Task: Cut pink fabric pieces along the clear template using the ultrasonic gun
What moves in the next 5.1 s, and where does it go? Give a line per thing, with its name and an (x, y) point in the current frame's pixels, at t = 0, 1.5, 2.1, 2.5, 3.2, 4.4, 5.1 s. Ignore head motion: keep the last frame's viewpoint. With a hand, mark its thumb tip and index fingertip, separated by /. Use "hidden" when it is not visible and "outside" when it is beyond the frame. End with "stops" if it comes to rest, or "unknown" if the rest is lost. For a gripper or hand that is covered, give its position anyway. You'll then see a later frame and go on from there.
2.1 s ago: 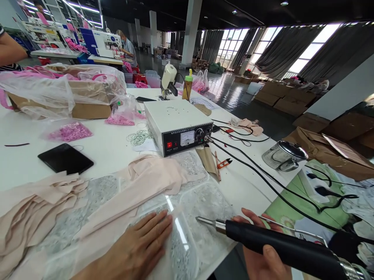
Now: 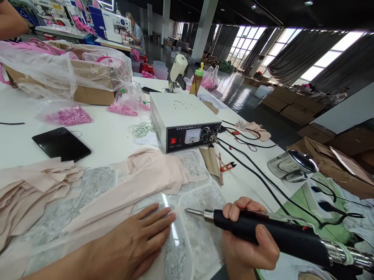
black ultrasonic cutting gun: (276, 234) (265, 225) (265, 225) (264, 226) (257, 230) (266, 239) (267, 239)
left hand: (152, 245)/(175, 233) (151, 245)/(173, 235) (157, 249)/(174, 235) (157, 250)/(173, 237) (159, 252)/(171, 237) (160, 251)/(175, 237) (156, 249)/(173, 238)
right hand: (260, 225)/(249, 210) (244, 214)/(239, 206) (243, 215)/(237, 205) (243, 216)/(237, 206) (236, 219)/(230, 209) (242, 229)/(233, 217) (240, 226)/(235, 218)

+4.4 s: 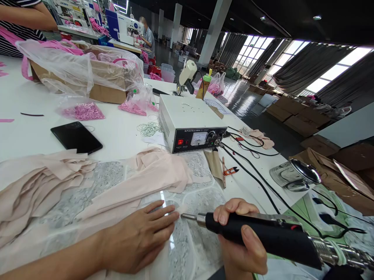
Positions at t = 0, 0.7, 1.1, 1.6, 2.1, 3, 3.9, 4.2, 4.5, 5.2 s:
black ultrasonic cutting gun: (269, 236) (270, 236) (277, 243) (286, 246) (302, 261) outside outside (308, 270) (292, 263) (283, 258)
sheer pale pink fabric piece: (151, 247) (151, 247) (148, 251) (138, 259) (138, 263) (132, 256) (136, 253) stops
left hand: (165, 243)/(179, 232) (161, 242)/(178, 233) (157, 245)/(176, 234) (111, 271)/(150, 257) (133, 256)/(160, 242) (168, 269)/(175, 241) (185, 278)/(198, 239) outside/(197, 239) outside/(196, 240) outside/(195, 240)
right hand: (247, 227)/(238, 216) (245, 224)/(239, 216) (249, 228)/(243, 217) (254, 229)/(248, 217) (266, 245)/(257, 229) (284, 272)/(273, 252) (302, 276)/(284, 255) (276, 259)/(259, 240) (264, 254)/(251, 236) (252, 251)/(242, 237)

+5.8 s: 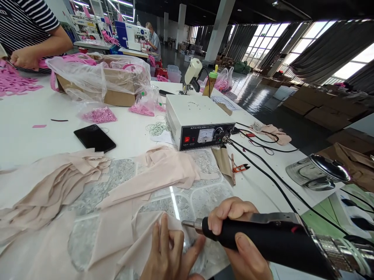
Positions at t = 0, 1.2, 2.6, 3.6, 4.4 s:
black ultrasonic cutting gun: (270, 239) (266, 236) (239, 225) outside outside
sheer pale pink fabric piece: (148, 243) (147, 243) (142, 245) (161, 241) (165, 236)
left hand: (201, 276)/(204, 233) (202, 279)/(204, 232) (183, 247)/(203, 230) (190, 212)/(190, 204) (196, 229)/(202, 232)
right hand: (243, 234)/(234, 222) (237, 232)/(230, 222) (212, 217)/(208, 208) outside/(306, 268) outside

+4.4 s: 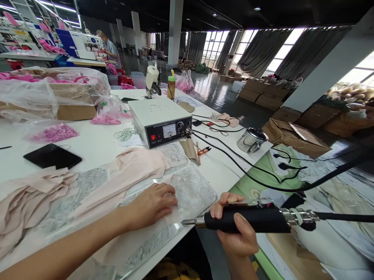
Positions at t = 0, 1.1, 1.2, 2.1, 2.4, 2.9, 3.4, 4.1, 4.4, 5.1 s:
black ultrasonic cutting gun: (252, 219) (250, 221) (250, 219) (248, 218) (249, 219) (248, 220) (253, 220) (244, 216) (243, 215) (243, 219)
sheer pale pink fabric piece: (143, 222) (151, 213) stops
left hand: (170, 207)/(176, 208) (173, 209)/(179, 215) (174, 213)/(180, 220) (171, 212)/(176, 219) stops
right hand: (238, 214)/(229, 204) (235, 215)/(229, 205) (236, 214)/(229, 204) (236, 214)/(229, 204) (235, 215)/(229, 205) (234, 213)/(228, 204) (239, 215)/(232, 204) (232, 212)/(224, 204) (227, 212)/(223, 206) (227, 215)/(220, 209)

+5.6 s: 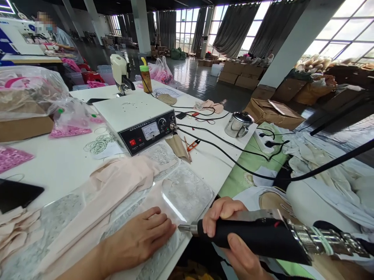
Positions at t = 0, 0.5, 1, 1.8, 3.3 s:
black ultrasonic cutting gun: (257, 235) (251, 234) (245, 233) (234, 223) (225, 209)
sheer pale pink fabric piece: (145, 232) (143, 234) (141, 240) (143, 240) (151, 232)
left hand: (165, 232)/(177, 228) (166, 235)/(174, 231) (167, 236)/(173, 232) (163, 238)/(172, 231) (150, 234)/(171, 227)

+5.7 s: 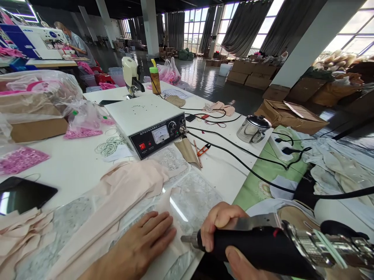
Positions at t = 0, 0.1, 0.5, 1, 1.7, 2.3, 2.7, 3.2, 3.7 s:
black ultrasonic cutting gun: (258, 247) (255, 241) (242, 223) (239, 222) (265, 256) (237, 199) (230, 195) (230, 191) (228, 188)
sheer pale pink fabric piece: (165, 247) (166, 247) (166, 244) (167, 245) (168, 264) (169, 260) (169, 256) stops
left hand: (155, 241)/(176, 232) (155, 241)/(176, 232) (156, 242)/(176, 234) (157, 242)/(176, 234) (153, 267)/(177, 256) (155, 262)/(177, 250) (154, 253)/(176, 249) (162, 244)/(176, 233) (162, 245)/(169, 238)

